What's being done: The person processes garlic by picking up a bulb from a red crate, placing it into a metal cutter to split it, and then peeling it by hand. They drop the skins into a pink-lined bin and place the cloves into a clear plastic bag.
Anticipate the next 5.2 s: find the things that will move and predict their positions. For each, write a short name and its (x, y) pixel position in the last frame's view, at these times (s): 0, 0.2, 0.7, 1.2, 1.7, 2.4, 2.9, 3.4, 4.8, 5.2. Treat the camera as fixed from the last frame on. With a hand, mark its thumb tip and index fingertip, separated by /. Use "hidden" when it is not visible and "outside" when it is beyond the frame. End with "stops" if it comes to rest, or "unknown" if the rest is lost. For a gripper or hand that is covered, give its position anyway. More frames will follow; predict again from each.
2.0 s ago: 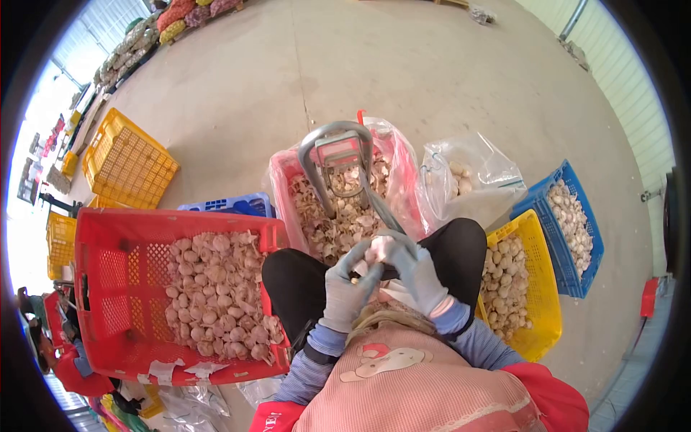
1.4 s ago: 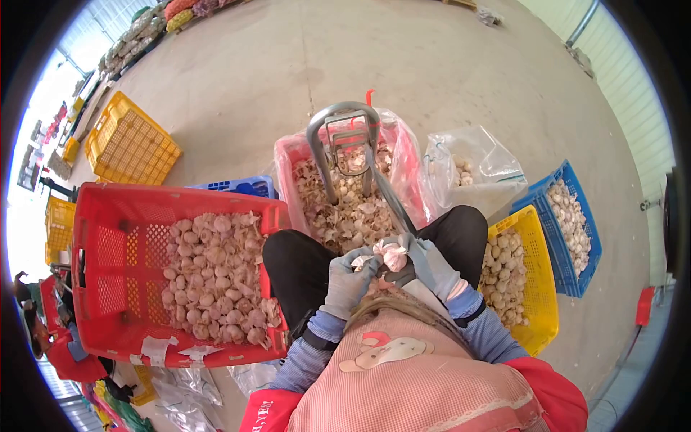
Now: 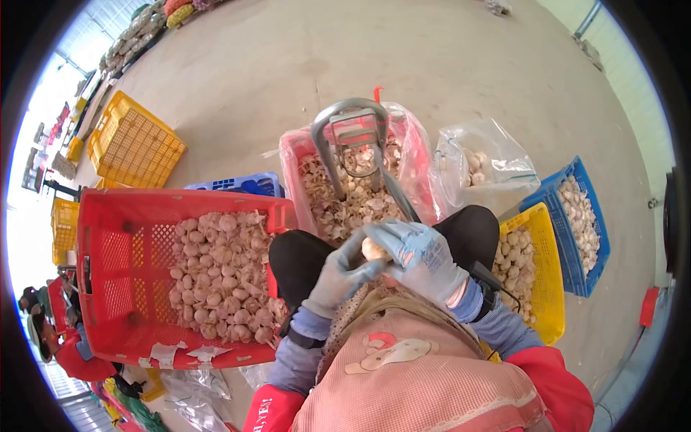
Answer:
garlic bulb: (374, 249) (357, 223) (364, 193) (361, 188) (388, 238) (397, 260) (360, 220) (357, 213) (402, 263) hidden
metal cutter lever: (398, 197) (398, 197) (402, 199) (390, 193) (401, 201) (401, 201) (402, 197) (412, 197) (403, 199) (403, 199)
left hand: (377, 263)/(367, 227) (367, 236)/(358, 208) (368, 198)/(366, 184) (362, 196)/(370, 188) (382, 248)/(378, 237) (390, 273)/(382, 244) (368, 230)/(359, 212) (366, 224)/(357, 201) (374, 263)/(370, 246) (263, 259)/(259, 246)
right hand: (386, 266)/(375, 225) (386, 223)/(398, 178) (402, 220)/(403, 221) (391, 205)/(398, 189) (397, 240)/(389, 233) (405, 244)/(394, 253) (404, 203)/(401, 195) (413, 200)/(400, 206) (418, 243)/(388, 260) (501, 166)/(499, 158)

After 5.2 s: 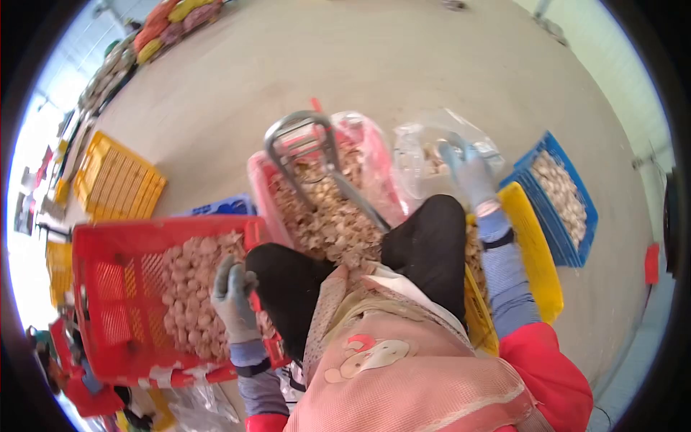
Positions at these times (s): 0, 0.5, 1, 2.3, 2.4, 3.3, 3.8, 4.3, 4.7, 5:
garlic bulb: hidden hidden (221, 270) (318, 197) (322, 199) (325, 244) (333, 260) (341, 276) (348, 289) (350, 295)
left hand: (235, 269)/(231, 259) (205, 283)/(195, 281) (224, 273)/(217, 258) (328, 205)/(320, 189) (331, 210)/(326, 200) (338, 256)/(322, 233) (336, 275)/(330, 258) (334, 262)/(350, 258) (341, 299)/(351, 283) (358, 313)/(350, 297)
right hand: (452, 150)/(450, 142) (402, 205)/(396, 204) (321, 252)/(315, 242) (355, 216)/(356, 218) (357, 218)/(358, 218) (328, 250)/(325, 229) (350, 258)/(344, 279) (350, 286)/(355, 288) (357, 285)/(344, 280) (359, 296)/(354, 290)

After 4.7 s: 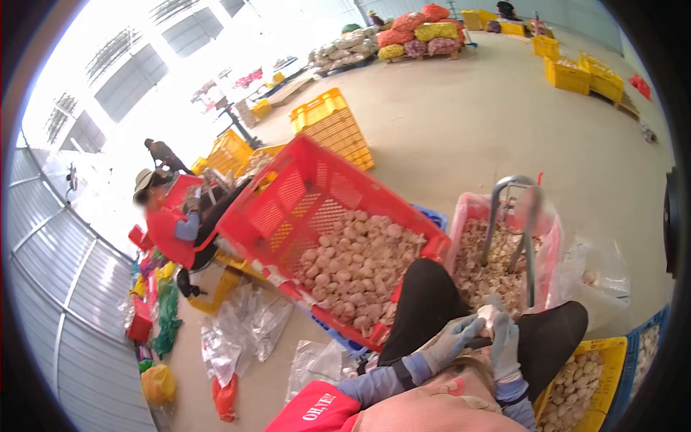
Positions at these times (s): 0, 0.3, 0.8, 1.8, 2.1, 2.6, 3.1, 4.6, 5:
garlic bulb: (488, 319) (485, 325) (495, 341) (505, 330) (503, 308) (508, 310) (487, 294) hidden hidden
left hand: (480, 321)/(488, 320) (482, 339)/(483, 327) (486, 336)/(492, 330) (493, 318)/(490, 318) (497, 315)/(499, 290) (489, 307)/(495, 281) (473, 302)/(483, 280) (437, 266)/(439, 259) (419, 264)/(418, 259)
right hand: (500, 316)/(490, 311) (491, 329)/(487, 326) (520, 325)/(491, 324) (521, 305)/(490, 314) (526, 294)/(498, 296) (525, 298)/(507, 303) (509, 307)/(516, 291) (626, 280)/(642, 282) (613, 313)/(611, 320)

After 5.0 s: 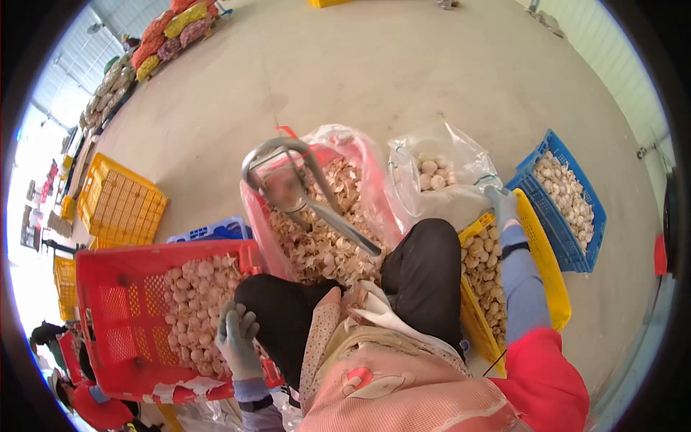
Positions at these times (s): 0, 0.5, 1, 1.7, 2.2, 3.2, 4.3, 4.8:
garlic bulb: hidden hidden hidden (200, 304) (284, 289) (294, 236) (314, 268) (338, 271)
metal cutter lever: (344, 228) (344, 228) (344, 228) (344, 228) (344, 228) (332, 220) (343, 225) (343, 225)
left hand: (228, 314)/(228, 304) (185, 334)/(182, 330) (223, 320)/(208, 316) (200, 313)/(186, 299) (289, 306)/(260, 268) (300, 248)/(291, 227) (319, 277)/(317, 265) (330, 289)/(317, 264)
right hand: (488, 187)/(489, 190) (505, 207)/(505, 194) (372, 259)/(372, 251) (374, 254)/(375, 235) (300, 301)/(301, 265) (339, 248)/(340, 248) (321, 268)/(319, 252) (347, 253)/(339, 267)

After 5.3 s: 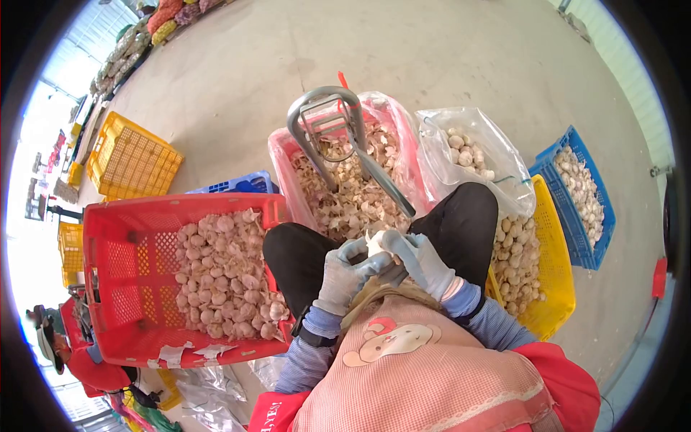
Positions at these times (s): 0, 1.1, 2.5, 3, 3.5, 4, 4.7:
garlic bulb: (381, 244) (367, 242) hidden hidden hidden hidden hidden
garlic bulb: hidden hidden hidden (262, 226) (343, 175) (344, 176) (374, 208)
metal cutter lever: (388, 186) (388, 186) (388, 186) (379, 171) (381, 175) (376, 168) (371, 168)
left hand: (384, 260)/(378, 246) (365, 256)/(360, 228) (240, 272)/(225, 266) (261, 242)/(253, 211) (342, 182)/(341, 168) (337, 179)/(348, 172) (359, 213)/(368, 215)
right hand: (390, 232)/(380, 248) (399, 233)/(389, 249) (413, 184)/(410, 176) (376, 206)/(390, 189) (389, 213)/(389, 208) (390, 206)/(389, 206) (379, 216)/(375, 197)

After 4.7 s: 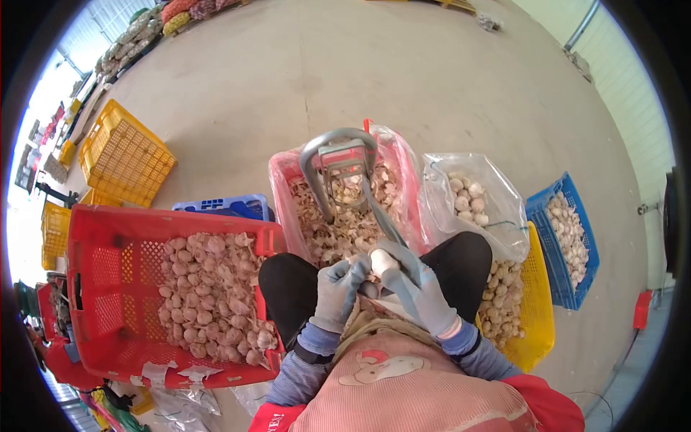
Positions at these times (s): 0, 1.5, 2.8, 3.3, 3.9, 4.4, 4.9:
garlic bulb: (383, 262) (346, 224) hidden hidden hidden hidden hidden
garlic bulb: hidden hidden hidden hidden hidden (240, 272) (437, 287)
left hand: (367, 264)/(373, 264) (365, 236)/(349, 217) (241, 264)/(231, 247) (236, 304)/(230, 291) (237, 270)/(232, 264) (231, 278)/(234, 259) (432, 297)/(441, 268)
right hand: (388, 272)/(385, 250) (387, 240)/(391, 223) (495, 207)/(500, 190) (394, 253)/(399, 230) (397, 253)/(404, 234) (389, 252)/(402, 230) (394, 260)/(403, 238)

